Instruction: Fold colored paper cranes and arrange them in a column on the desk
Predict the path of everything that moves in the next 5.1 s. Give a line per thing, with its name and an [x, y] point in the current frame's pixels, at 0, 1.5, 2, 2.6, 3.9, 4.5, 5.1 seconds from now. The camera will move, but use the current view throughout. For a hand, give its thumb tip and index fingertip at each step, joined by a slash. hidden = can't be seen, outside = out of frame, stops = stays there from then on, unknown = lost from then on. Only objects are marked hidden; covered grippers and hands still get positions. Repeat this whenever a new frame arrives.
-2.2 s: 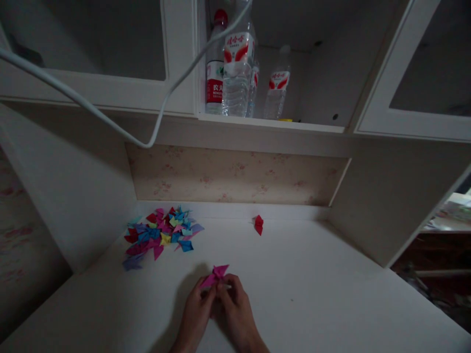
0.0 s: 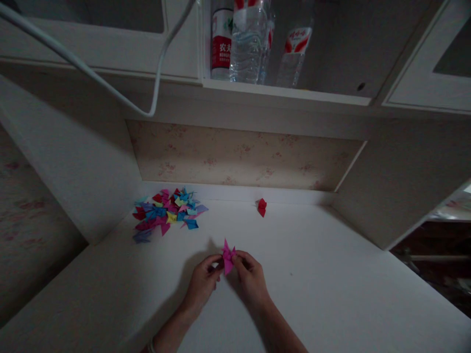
magenta paper crane: [228, 257] [263, 214] stops
blue paper crane: [191, 224] [191, 224] [191, 224] [191, 224] [252, 228] [269, 225] [266, 227]
left hand: [226, 262]/[226, 257] [224, 261]/[225, 262] [223, 262]/[225, 262] [207, 251]/[210, 248] [251, 231]/[251, 233] [261, 226]/[265, 221] [259, 226]/[262, 221]
right hand: [234, 256]/[229, 254] [268, 215]/[265, 214] [272, 218]/[271, 213] [250, 269]/[248, 271] stops

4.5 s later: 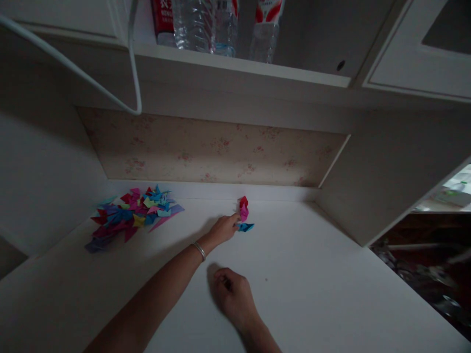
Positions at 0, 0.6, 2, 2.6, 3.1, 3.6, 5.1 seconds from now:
left hand: [238, 228]/[242, 222] [236, 227]/[240, 222] [236, 226]/[238, 221] [236, 226]/[239, 221] [233, 230]/[234, 225] [179, 271]/[182, 272] [164, 274]/[166, 276]
right hand: [220, 280]/[213, 282] [220, 281]/[213, 283] [221, 283]/[212, 283] [221, 282]/[212, 283] [220, 282]/[213, 285] [215, 281]/[213, 285] [161, 214]/[164, 215]

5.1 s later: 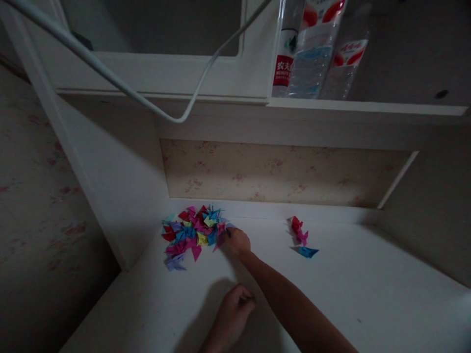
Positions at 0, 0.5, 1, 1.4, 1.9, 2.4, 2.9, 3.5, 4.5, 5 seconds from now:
light teal paper crane: hidden [239, 239] [265, 298] [266, 295] [267, 294] [269, 301] [271, 296] [317, 264] [313, 260] [314, 260]
left hand: [252, 301]/[253, 304] [253, 287]/[250, 293] [257, 293]/[255, 291] [259, 294]/[255, 293] [260, 292]/[257, 294] [261, 295]/[256, 292] [259, 295]/[255, 287] [260, 293]/[257, 299] stops
right hand: [225, 234]/[225, 234] [241, 240]/[239, 243] [274, 299]/[269, 302] [279, 292]/[272, 296] [277, 292]/[272, 298] [277, 293]/[271, 296] [283, 291]/[279, 300] [327, 262]/[323, 267] [323, 259]/[318, 262] [323, 258]/[318, 259]

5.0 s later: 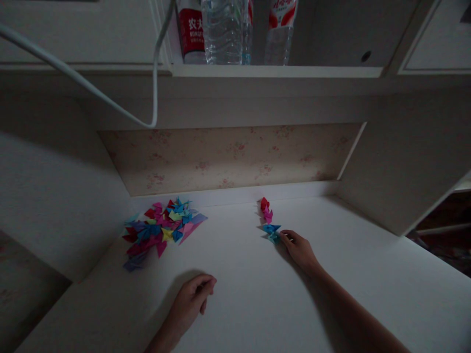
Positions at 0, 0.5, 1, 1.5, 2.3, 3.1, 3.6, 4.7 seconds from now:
pink paper crane: hidden hidden hidden hidden hidden hidden [191, 232] [278, 258]
left hand: [214, 280]/[216, 287] [214, 280]/[217, 286] [215, 281]/[217, 287] [216, 281]/[217, 288] [208, 277]/[211, 279] [183, 234]/[182, 230] [187, 239]/[192, 231] [272, 254]/[277, 250]
right hand: [281, 233]/[280, 235] [284, 235]/[282, 236] [284, 236]/[281, 238] [282, 234]/[279, 236] [303, 243]/[299, 244] [295, 257]/[290, 257] [294, 257]/[290, 258] [290, 255]/[283, 251]

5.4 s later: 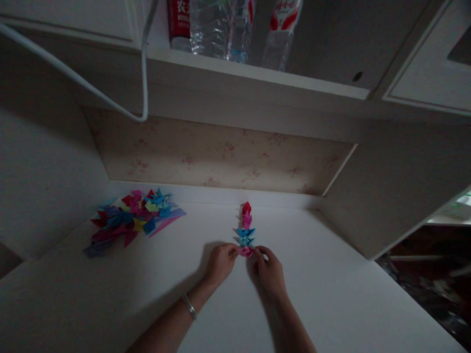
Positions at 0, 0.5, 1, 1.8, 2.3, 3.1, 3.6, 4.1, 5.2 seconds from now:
lavender folded paper triangle: [177, 213] [177, 213] [177, 213] [177, 213] [177, 213] [173, 216] [175, 211] [178, 246] [245, 286]
left hand: [240, 250]/[244, 250] [240, 250]/[243, 252] [241, 251]/[245, 252] [190, 290]/[192, 281] [166, 291]/[148, 298] [165, 291]/[150, 294] [167, 289]/[151, 294] [165, 288]/[150, 294] [151, 244]/[149, 249]
right hand: [256, 248]/[254, 250] [256, 249]/[254, 250] [257, 249]/[252, 250] [262, 255]/[262, 249] [264, 255]/[265, 254] [171, 222]/[176, 218] [187, 213]/[187, 214] [190, 247]/[200, 235] [251, 301]/[246, 284]

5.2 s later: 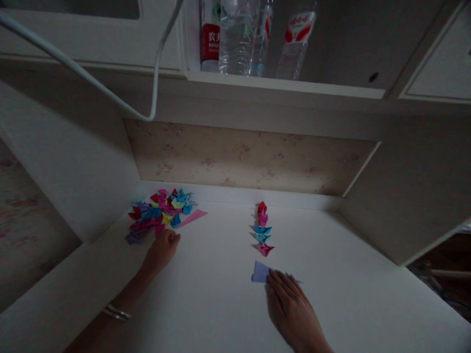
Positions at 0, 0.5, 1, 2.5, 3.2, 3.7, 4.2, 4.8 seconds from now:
lavender folded paper triangle: [265, 274] [277, 283] stops
pink folded paper triangle: [193, 217] [198, 213] [198, 214] [234, 254] [268, 264] [281, 274] [275, 276] [277, 278]
left hand: [178, 235]/[176, 240] [198, 216]/[196, 215] [199, 216]/[198, 211] [224, 251]/[222, 233] [264, 264]/[260, 265] [273, 267]/[268, 274] [268, 266]/[266, 269] [267, 263]/[267, 268]
right hand: [270, 293]/[264, 278] [296, 281]/[288, 272] [312, 272]/[303, 268] [314, 274]/[305, 272] [313, 270]/[304, 269] [322, 270]/[309, 269] [335, 275]/[320, 275] [319, 272]/[307, 276]

